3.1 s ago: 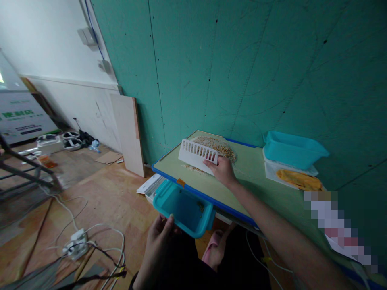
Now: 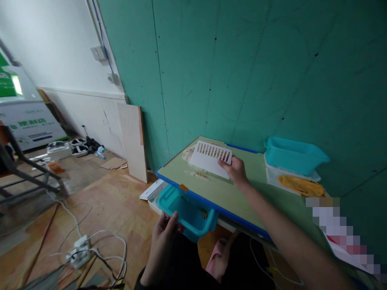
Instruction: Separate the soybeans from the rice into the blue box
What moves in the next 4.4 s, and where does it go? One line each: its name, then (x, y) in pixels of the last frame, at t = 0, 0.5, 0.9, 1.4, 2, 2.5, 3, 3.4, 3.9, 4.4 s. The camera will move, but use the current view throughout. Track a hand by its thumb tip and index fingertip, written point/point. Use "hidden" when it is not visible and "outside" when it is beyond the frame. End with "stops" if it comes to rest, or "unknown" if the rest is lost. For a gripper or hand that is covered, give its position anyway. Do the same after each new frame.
white slotted plastic scraper: (211, 159) (206, 163) (206, 164) (205, 164) (204, 164) (201, 166) (200, 167) (199, 168) stops
small blue plastic box: (187, 212) (192, 217) (191, 217) (191, 217) (192, 218) (192, 218) (192, 217) (192, 218) (192, 218) (188, 217)
left hand: (178, 214)/(178, 219) (182, 223)/(183, 226) (179, 223)/(181, 228) (180, 224)/(182, 229) (182, 224)/(183, 230) (181, 225)/(182, 228) (181, 224)/(183, 229) (180, 224)/(183, 227) (180, 224)/(183, 228) (178, 222)/(179, 229)
right hand: (218, 161)/(220, 159) (213, 164)/(214, 163) (212, 164)/(214, 163) (211, 165)/(213, 164) (210, 165)/(211, 163) (207, 168)/(209, 166) (206, 168)/(208, 167) (205, 169)/(205, 166) (202, 172)/(203, 170) (202, 171)/(203, 168)

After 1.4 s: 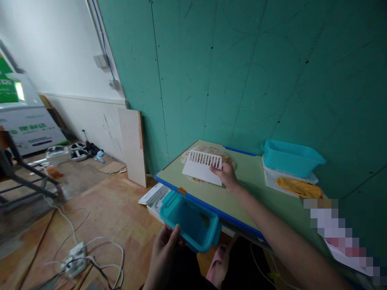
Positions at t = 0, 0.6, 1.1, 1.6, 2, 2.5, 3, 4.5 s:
white slotted plastic scraper: (203, 167) (202, 167) (199, 169) (198, 170) (197, 171) (195, 172) (195, 170) (190, 175)
right hand: (210, 168)/(211, 166) (208, 168)/(210, 166) (206, 170)/(207, 168) (204, 171)/(206, 169) (203, 172)/(204, 169) (200, 175)/(201, 173) (200, 174)/(201, 171) (196, 178)/(196, 177)

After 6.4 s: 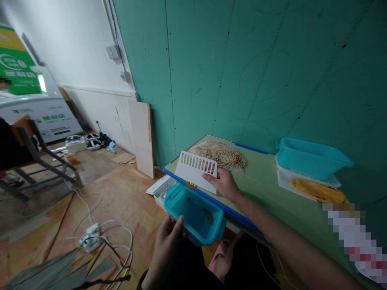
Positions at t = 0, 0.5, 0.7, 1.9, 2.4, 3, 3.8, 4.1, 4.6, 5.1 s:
white slotted plastic scraper: (197, 171) (196, 172) (196, 173) (211, 162) (210, 163) (210, 163) (208, 162) (208, 163) (206, 165) (203, 166)
left hand: (183, 218)/(184, 225) (183, 216)/(183, 222) (183, 214)/(183, 221) (190, 223)/(191, 229) (190, 223)/(191, 229) (190, 222)/(190, 229) (189, 223)/(190, 226) (190, 223)/(191, 227) (190, 222)/(191, 228) (186, 222)/(188, 226)
right hand: (204, 175)/(203, 172) (203, 177)/(202, 174) (203, 177)/(202, 174) (218, 164)/(220, 162) (217, 164)/(218, 162) (218, 164)/(219, 162) (216, 164)/(217, 162) (215, 166)/(216, 163) (213, 167)/(213, 165) (210, 170)/(210, 166)

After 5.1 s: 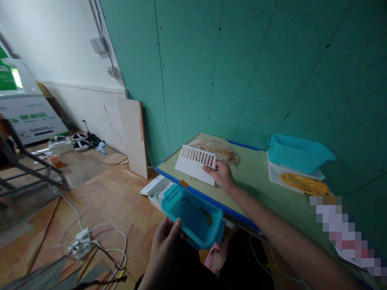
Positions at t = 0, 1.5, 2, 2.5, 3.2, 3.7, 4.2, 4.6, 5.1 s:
white slotted plastic scraper: (196, 164) (192, 168) (191, 169) (190, 171) (207, 156) (203, 162) (201, 162) (198, 166) (194, 168)
right hand: (203, 168)/(203, 164) (201, 170)/(200, 167) (200, 171)/(200, 168) (198, 177)/(198, 170) (217, 156)/(218, 153) (212, 161)/(213, 160) (210, 162)/(211, 161) (207, 164)/(208, 162) (203, 170)/(204, 164)

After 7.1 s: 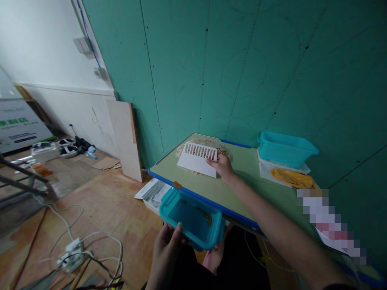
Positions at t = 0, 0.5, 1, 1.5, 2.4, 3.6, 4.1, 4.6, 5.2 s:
white slotted plastic scraper: (198, 159) (195, 161) (193, 163) (190, 166) (188, 169) (213, 178) (228, 193) (213, 186) (208, 188)
small blue plastic box: (191, 219) (191, 218) (191, 218) (191, 219) (191, 219) (196, 221) (201, 222) (189, 215) (183, 214)
left hand: (180, 225)/(182, 233) (180, 225)/(181, 232) (181, 226)/(181, 232) (181, 224)/(182, 232) (181, 225)/(182, 230) (186, 226)/(187, 233) (190, 224)/(191, 230) (178, 219)/(180, 225) (171, 218)/(173, 225)
right hand: (206, 160)/(208, 157) (203, 162)/(205, 159) (201, 164)/(203, 160) (198, 167)/(200, 162) (197, 170)/(197, 165) (224, 183)/(224, 179) (240, 201)/(239, 199) (225, 193)/(224, 192) (219, 196)/(219, 196)

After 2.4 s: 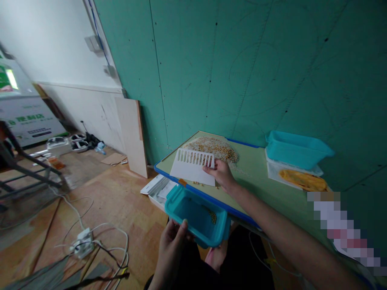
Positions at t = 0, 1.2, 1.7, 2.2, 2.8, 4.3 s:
white slotted plastic scraper: (193, 167) (219, 177) (235, 193) (219, 184) (214, 186) (193, 176)
small blue plastic box: (197, 217) (202, 219) (207, 220) (194, 213) (188, 211) (191, 215)
left hand: (186, 222)/(188, 227) (192, 223)/(192, 230) (195, 221)/(196, 227) (183, 216)/(185, 222) (176, 214)/(178, 221) (183, 221)/(183, 226)
right hand: (202, 168)/(203, 163) (231, 182)/(230, 178) (247, 201)/(246, 199) (231, 192)/(231, 191) (226, 195)/(225, 195) (209, 191)/(202, 185)

